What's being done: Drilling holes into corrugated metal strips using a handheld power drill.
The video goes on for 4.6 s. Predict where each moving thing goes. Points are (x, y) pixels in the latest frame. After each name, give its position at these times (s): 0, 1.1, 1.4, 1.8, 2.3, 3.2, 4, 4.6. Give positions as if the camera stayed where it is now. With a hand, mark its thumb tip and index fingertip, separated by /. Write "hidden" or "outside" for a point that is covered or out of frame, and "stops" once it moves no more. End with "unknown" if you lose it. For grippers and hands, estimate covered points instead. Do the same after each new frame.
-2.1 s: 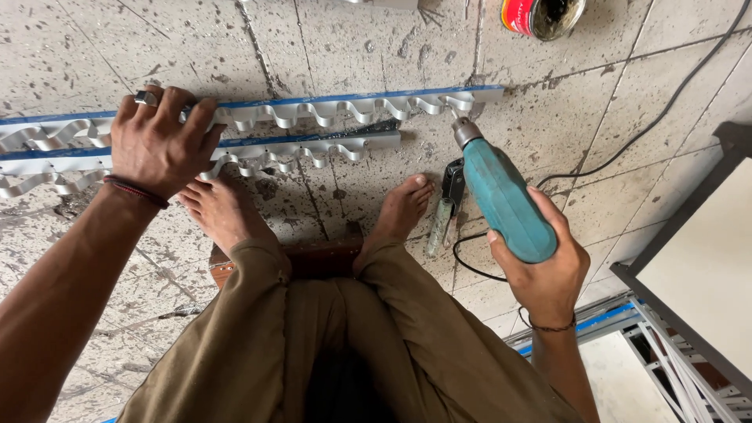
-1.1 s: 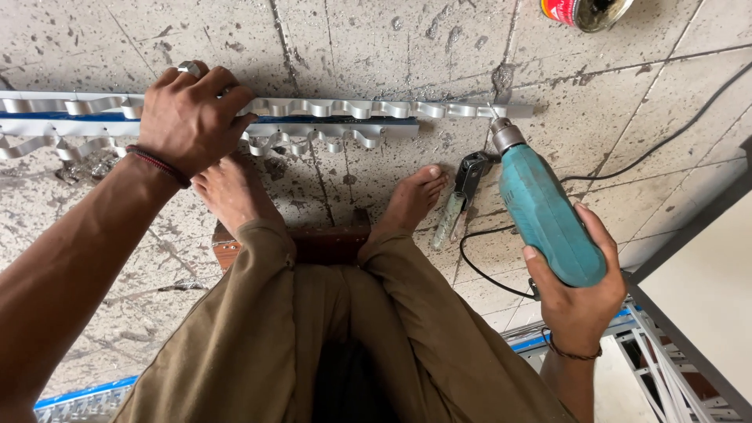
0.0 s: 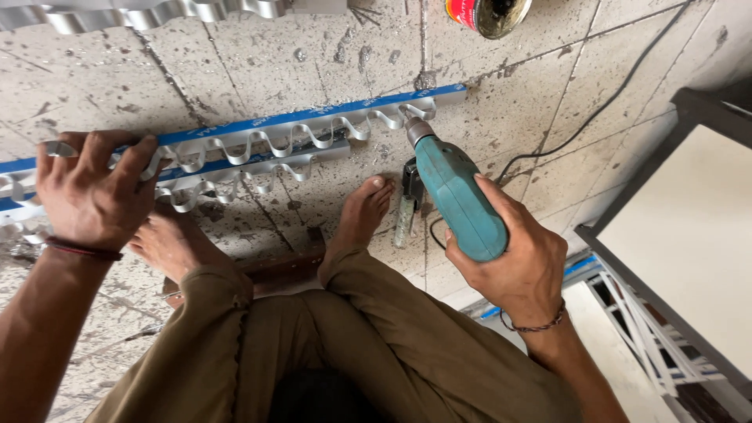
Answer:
teal corded power drill: (456, 194) (442, 199) (451, 206) (499, 255) (490, 283) (461, 248) (427, 209) (411, 207)
corrugated metal strip with blue edge: (235, 139) (199, 136) (191, 140) (172, 138) (182, 135) (208, 139) (220, 135) (220, 137)
corrugated metal strip with blue edge: (194, 188) (194, 188) (194, 188) (194, 188) (98, 194) (161, 180) stops
left hand: (144, 138)/(145, 136) (138, 133)/(141, 128) (130, 135)/(148, 123) (149, 132)/(146, 120) (117, 195)/(131, 175) (338, 136)/(354, 115) (351, 135)/(373, 115) (356, 137)/(360, 130)
right hand: (457, 232)/(486, 177) (449, 237)/(462, 179) (457, 236)/(459, 183) (492, 297)/(526, 241) (477, 327)/(521, 277) (449, 297)/(493, 242) (417, 254)/(455, 200) (407, 249)/(435, 188)

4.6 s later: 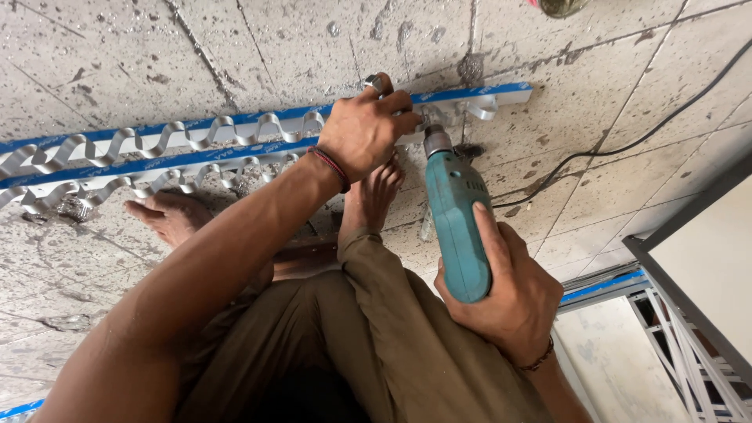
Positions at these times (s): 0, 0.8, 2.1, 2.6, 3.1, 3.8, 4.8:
teal corded power drill: (456, 217) (475, 206) (448, 236) (438, 223) (421, 217) (418, 211) (471, 264)
left hand: (403, 133)/(407, 126) (396, 123)/(402, 129) (385, 138)/(392, 126) (379, 138)/(389, 127) (374, 132)/(379, 124) (366, 130)/(376, 119) (374, 133)/(379, 115)
right hand: (447, 259)/(485, 202) (477, 249)/(502, 183) (445, 276)/(473, 223) (433, 265)/(461, 210) (423, 263)/(438, 199) (425, 252)/(429, 190) (457, 313)/(503, 261)

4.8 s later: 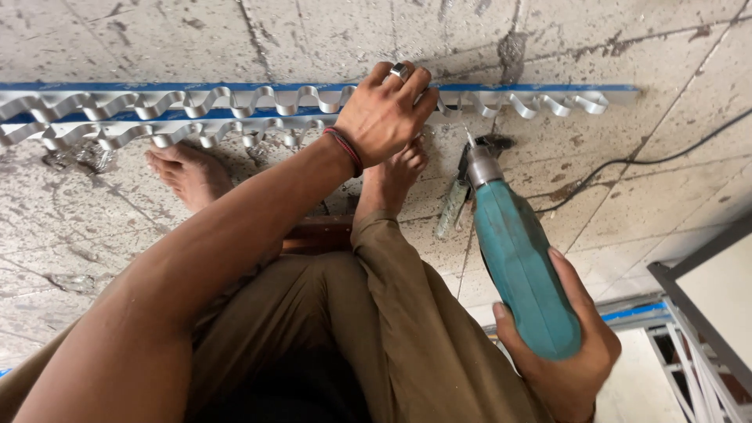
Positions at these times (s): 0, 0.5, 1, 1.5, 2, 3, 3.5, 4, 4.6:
teal corded power drill: (522, 258) (503, 218) (502, 212) (499, 207) (493, 203) (500, 197) (507, 265) (492, 243) (469, 213)
corrugated metal strip with blue edge: (317, 98) (334, 101) (335, 101) (336, 104) (335, 101) (315, 99) (315, 102) (328, 100) (329, 95)
left hand: (419, 107)/(427, 87) (436, 123)/(440, 117) (450, 111)/(452, 112) (450, 109)/(450, 115) (450, 108)/(451, 114) (441, 101)/(454, 106) (420, 119)/(425, 106) (407, 117)/(417, 100) (405, 113)/(415, 96)
right hand: (500, 310)/(562, 259) (485, 264)/(539, 212) (481, 260)/(535, 209) (481, 252)/(532, 191) (482, 252)/(526, 184) (497, 244)/(528, 178) (483, 318)/(538, 260) (476, 290)/(525, 235) (457, 257)/(496, 199)

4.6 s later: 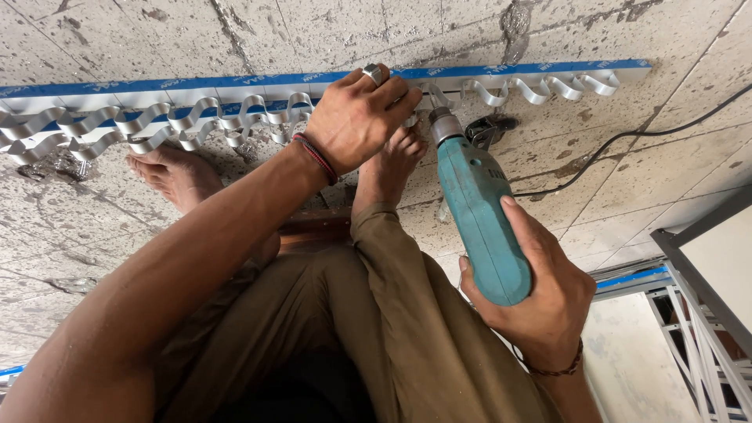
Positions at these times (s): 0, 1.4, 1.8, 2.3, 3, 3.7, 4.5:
teal corded power drill: (481, 214) (457, 199) (452, 194) (480, 230) (476, 253) (485, 208) (484, 188)
corrugated metal strip with blue edge: (317, 89) (300, 91) (293, 89) (269, 88) (174, 94) (324, 78) (329, 86)
left hand: (402, 105)/(411, 86) (396, 96)/(395, 94) (391, 94)/(396, 93) (394, 137)/(402, 80) (362, 123)/(374, 91) (400, 99)/(418, 79) (420, 96)/(426, 93)
right hand: (468, 261)/(510, 199) (454, 243)/(482, 170) (450, 238)/(472, 166) (468, 292)/(512, 222) (464, 304)/(494, 245) (467, 259)/(521, 195) (464, 240)/(518, 177)

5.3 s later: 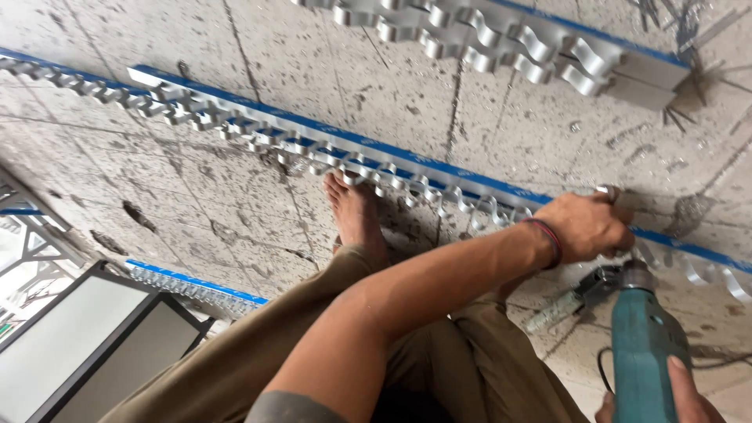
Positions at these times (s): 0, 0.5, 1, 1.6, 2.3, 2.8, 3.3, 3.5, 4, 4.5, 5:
teal corded power drill: (646, 350) (651, 358) (677, 361) (703, 405) (667, 365) (672, 355) (673, 345) (673, 342) (677, 331) (678, 324) (672, 318)
corrugated metal strip with blue edge: (441, 182) (449, 184) (467, 181) (531, 180) (550, 182) (552, 184) (551, 183) (547, 184) (558, 185) (556, 184) (553, 179)
left hand: (612, 252)/(621, 253) (614, 257)/(620, 257) (637, 251)/(641, 253) (653, 231)/(640, 230) (625, 216)/(626, 210) (639, 219)/(625, 211) (636, 218)/(633, 220) (636, 220)/(632, 218) (627, 215)/(626, 216) (633, 218)/(627, 218) (629, 211)/(621, 211)
right hand: (611, 398)/(679, 360) (614, 409)/(678, 361) (640, 406)/(722, 363) outside (626, 400)/(717, 378) (627, 387)/(719, 363) (628, 379)/(723, 361) (631, 372)/(725, 355) (637, 366)/(723, 329) (644, 359)/(737, 321) (640, 353)/(731, 313)

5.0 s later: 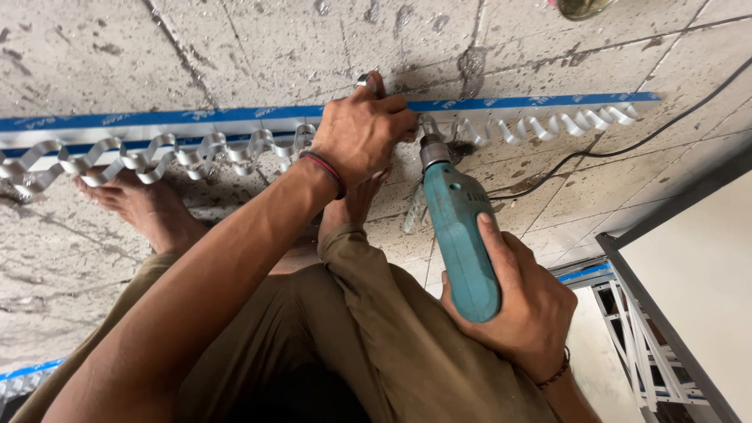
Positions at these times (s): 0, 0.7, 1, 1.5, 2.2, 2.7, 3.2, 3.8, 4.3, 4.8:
teal corded power drill: (459, 233) (494, 282) (468, 274) (460, 262) (460, 247) (454, 247) (449, 239) (453, 240) (454, 248) (597, 201)
corrugated metal strip with blue edge: (327, 122) (308, 127) (322, 123) (335, 124) (339, 124) (346, 128) (341, 125) (320, 120) (306, 123) (303, 137)
left hand: (405, 130)/(400, 131) (388, 144)/(391, 118) (360, 131)/(376, 110) (389, 136)/(392, 131) (401, 139)/(403, 131) (396, 140)/(397, 139) (401, 138)/(400, 132) (397, 137)/(394, 134) (390, 133)/(385, 141) (321, 156)/(324, 121)
right hand: (450, 272)/(494, 213) (472, 330)/(528, 277) (453, 321)/(499, 266) (445, 310)/(490, 257) (444, 292)/(490, 239) (448, 285)/(483, 229) (443, 276)/(476, 220) (443, 276)/(484, 218) (443, 292)/(480, 239) (559, 232)/(645, 215)

